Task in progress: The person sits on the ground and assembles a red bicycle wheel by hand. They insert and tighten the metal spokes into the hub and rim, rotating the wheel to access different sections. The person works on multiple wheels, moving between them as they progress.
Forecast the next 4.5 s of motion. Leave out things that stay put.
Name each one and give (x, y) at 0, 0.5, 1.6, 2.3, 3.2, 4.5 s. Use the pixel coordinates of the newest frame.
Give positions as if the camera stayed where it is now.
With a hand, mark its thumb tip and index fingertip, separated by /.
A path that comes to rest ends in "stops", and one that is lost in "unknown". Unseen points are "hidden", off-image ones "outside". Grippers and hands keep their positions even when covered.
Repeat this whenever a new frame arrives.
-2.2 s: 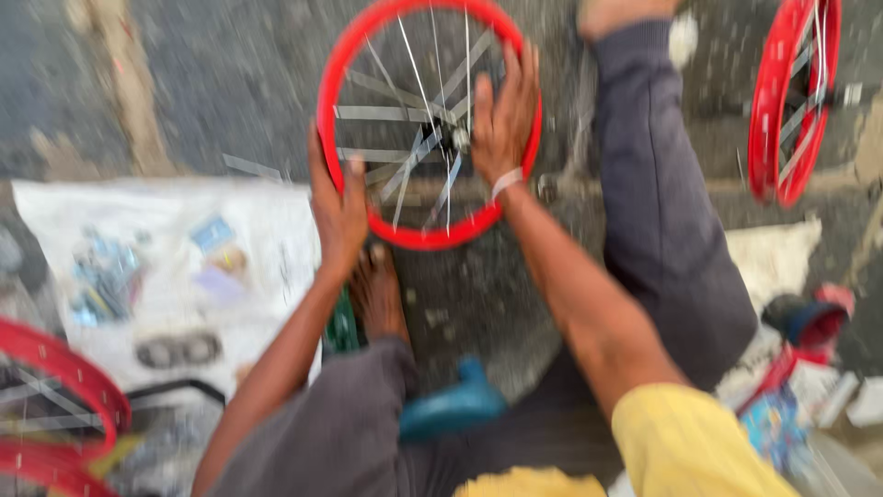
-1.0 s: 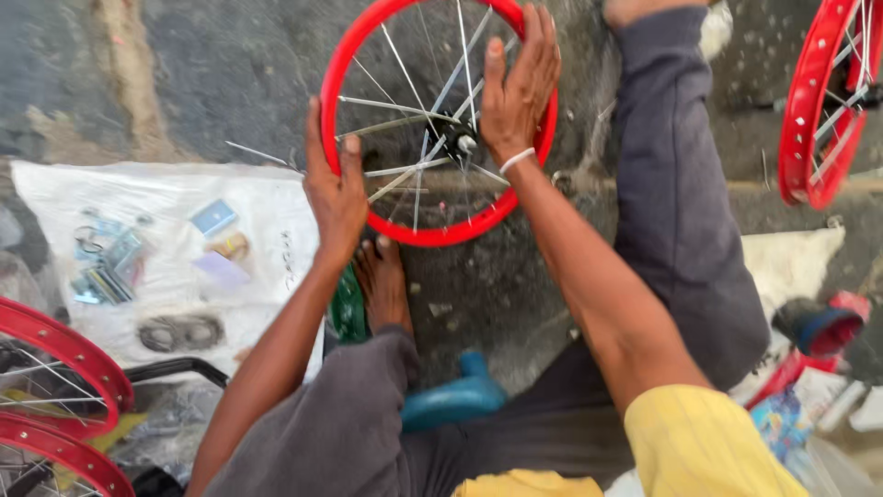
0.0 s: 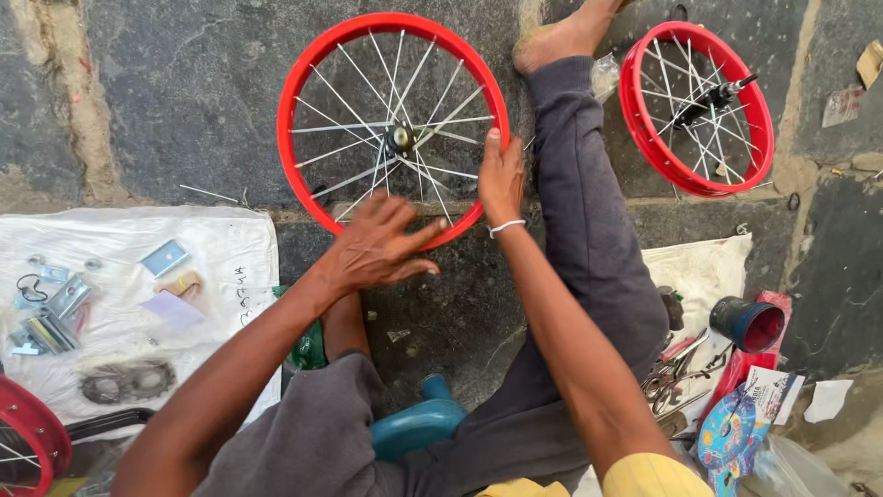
red spoked bicycle wheel: (393, 133) (412, 163) (383, 180) (381, 160) (378, 153) (359, 333)
round metal spoke wrench: (500, 184) (500, 184) (500, 184) (500, 184) (500, 184) (520, 205)
left hand: (432, 269)/(441, 218) (333, 158)/(324, 188) (289, 176)/(261, 165) (359, 202)/(244, 174) (345, 175)/(243, 113) (375, 307)/(362, 215)
right hand: (495, 127)/(499, 131) (478, 98)/(499, 92) (426, 194)/(495, 155) (420, 199)/(512, 157) (407, 180)/(493, 151) (527, 214)/(519, 221)

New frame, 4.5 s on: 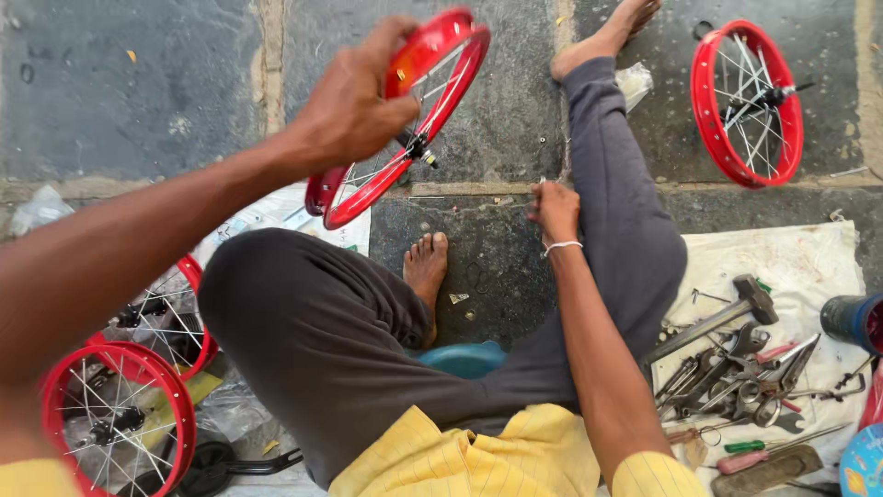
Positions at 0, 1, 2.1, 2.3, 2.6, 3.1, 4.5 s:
red spoked bicycle wheel: (400, 121) (571, 252) (588, 253) (578, 246) (565, 240) (583, 244) (565, 253)
round metal spoke wrench: (539, 188) hidden (637, 284) (590, 290) (546, 288) (525, 270) (497, 265)
left hand: (411, 94)/(411, 28) (451, 244)/(462, 216) (521, 229)/(549, 227) (504, 260)/(509, 218) (478, 240)/(476, 196) (483, 260)/(484, 220) (470, 255)/(485, 242)
right hand: (542, 182)/(536, 192) (756, 234)/(731, 252) (630, 295)/(636, 281) (572, 298)/(590, 284) (525, 296)/(544, 281) (515, 277)/(528, 258) (512, 277)/(513, 240)

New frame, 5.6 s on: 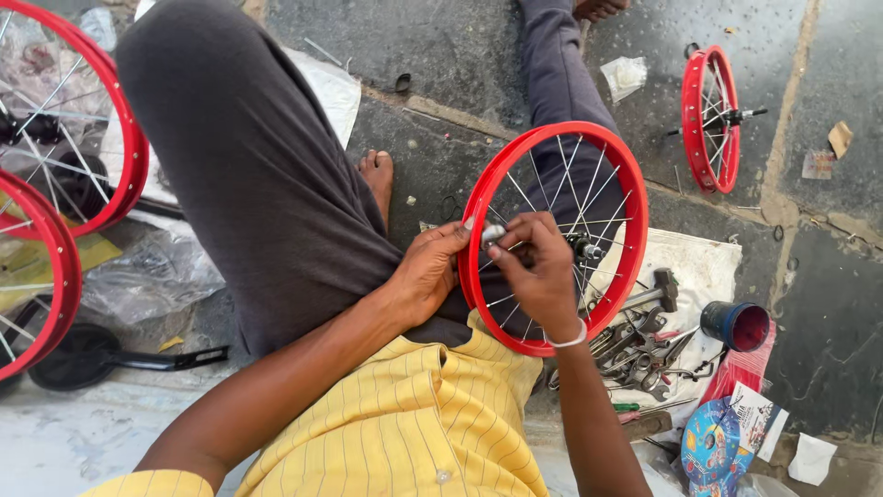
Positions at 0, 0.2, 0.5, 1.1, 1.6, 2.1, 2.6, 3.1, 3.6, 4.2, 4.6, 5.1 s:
left hand: (465, 223)/(479, 226) (464, 223)/(474, 217) (459, 185)/(469, 210) (458, 210)/(469, 222) (456, 214)/(467, 218) (448, 218)/(457, 217) (447, 216)/(456, 217) (455, 214)/(463, 214) (450, 213)/(460, 218) (451, 216)/(461, 213) stops
right hand: (489, 247)/(490, 229) (487, 255)/(492, 218) (494, 236)/(501, 228) (490, 227)/(492, 206) (486, 238)/(496, 215) (491, 248)/(497, 217) (492, 240)/(500, 228) (494, 239)/(499, 224) (493, 236)/(502, 220) (488, 245)/(493, 225) stops

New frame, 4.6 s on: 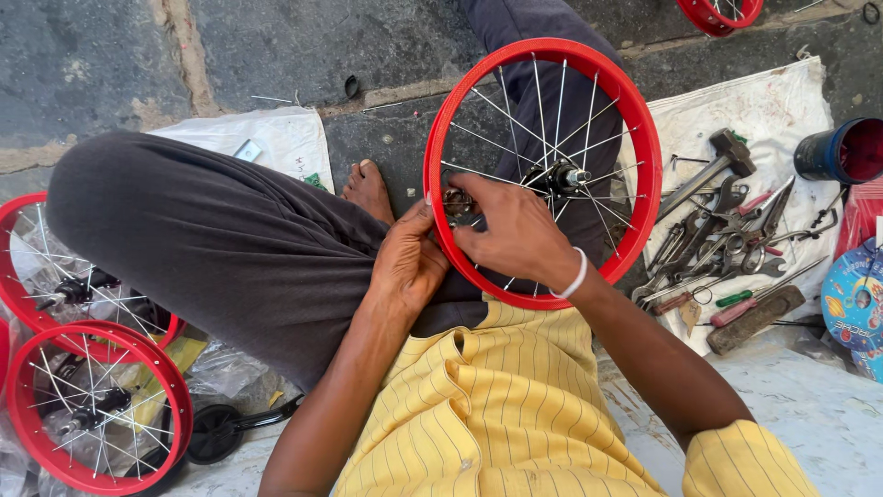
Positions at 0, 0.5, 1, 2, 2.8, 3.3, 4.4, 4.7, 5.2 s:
red spoked bicycle wheel: (544, 174) (539, 175) (535, 178) (547, 197) (538, 216) (543, 198) (524, 189) (530, 191) (532, 185)
round metal spoke wrench: (457, 203) (450, 201) (444, 204) (453, 217) (452, 234) (456, 224) (443, 222) (448, 223) (456, 214)
left hand: (431, 203)/(442, 194) (428, 207)/(438, 199) (425, 207)/(434, 203) (445, 208)/(456, 205) (427, 182)/(447, 201) (440, 211)/(447, 213) (424, 207)/(439, 205) (428, 206)/(443, 206) (431, 206)/(447, 207)
right hand: (461, 222)/(460, 195) (459, 224)/(454, 197) (449, 221)/(456, 206) (449, 227)/(455, 197) (454, 245)/(465, 233) (463, 231)/(465, 208) (441, 237)/(433, 196) (452, 242)/(441, 204) (475, 226)/(468, 191)

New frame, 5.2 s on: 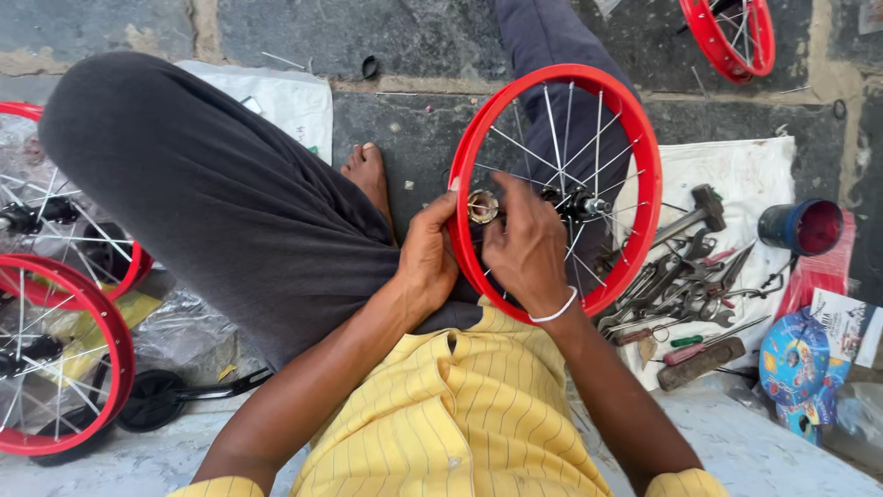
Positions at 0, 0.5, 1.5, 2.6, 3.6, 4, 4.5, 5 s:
red spoked bicycle wheel: (555, 195) (559, 200) (561, 203) (562, 209) (565, 211) (562, 213) stops
left hand: (454, 195)/(469, 199) (454, 196)/(467, 198) (452, 191)/(471, 199) (452, 194)/(466, 194) (461, 196)/(473, 199) (459, 199)/(471, 199) (460, 161)/(469, 184) (452, 196)/(462, 213)
right hand: (497, 222)/(500, 187) (483, 226)/(493, 196) (486, 206)/(488, 178) (481, 220)/(489, 181) (493, 212)/(499, 189) (494, 214)/(501, 199) (482, 224)/(483, 212) (490, 222)/(499, 196)

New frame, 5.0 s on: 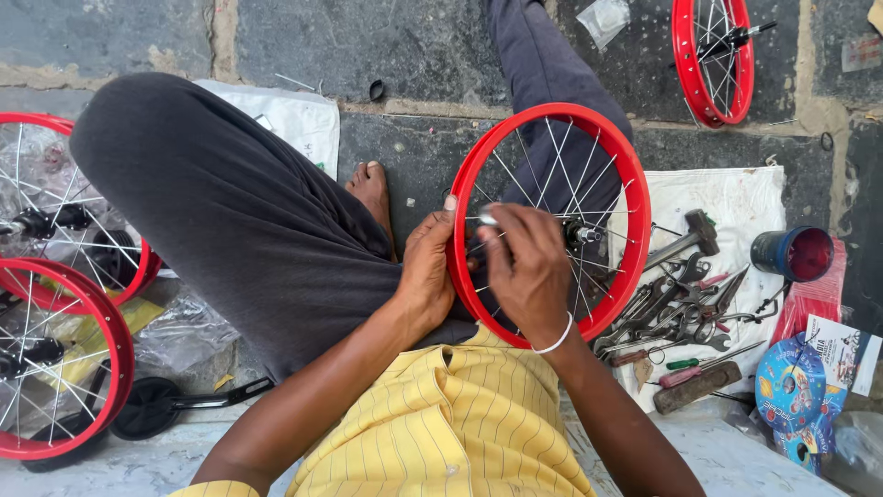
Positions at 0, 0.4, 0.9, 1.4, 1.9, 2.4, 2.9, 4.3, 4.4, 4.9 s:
round metal spoke wrench: (488, 218) (484, 220) (478, 221) (487, 218) (478, 224) (496, 224) (513, 212) (479, 215) stops
left hand: (449, 207)/(459, 223) (450, 204)/(461, 220) (449, 203)/(464, 217) (455, 206)/(468, 218) (451, 208)/(468, 214) (472, 174)/(474, 193) (450, 192)/(466, 210) (450, 204)/(466, 203) stops
right hand: (486, 231)/(495, 207) (486, 221)/(491, 210) (482, 232)/(490, 207) (483, 231)/(492, 209) (478, 238)/(483, 198) (489, 250)/(489, 212) (507, 227)/(515, 213) (476, 225)/(486, 196) (480, 226)/(485, 193) (487, 228)/(494, 198)

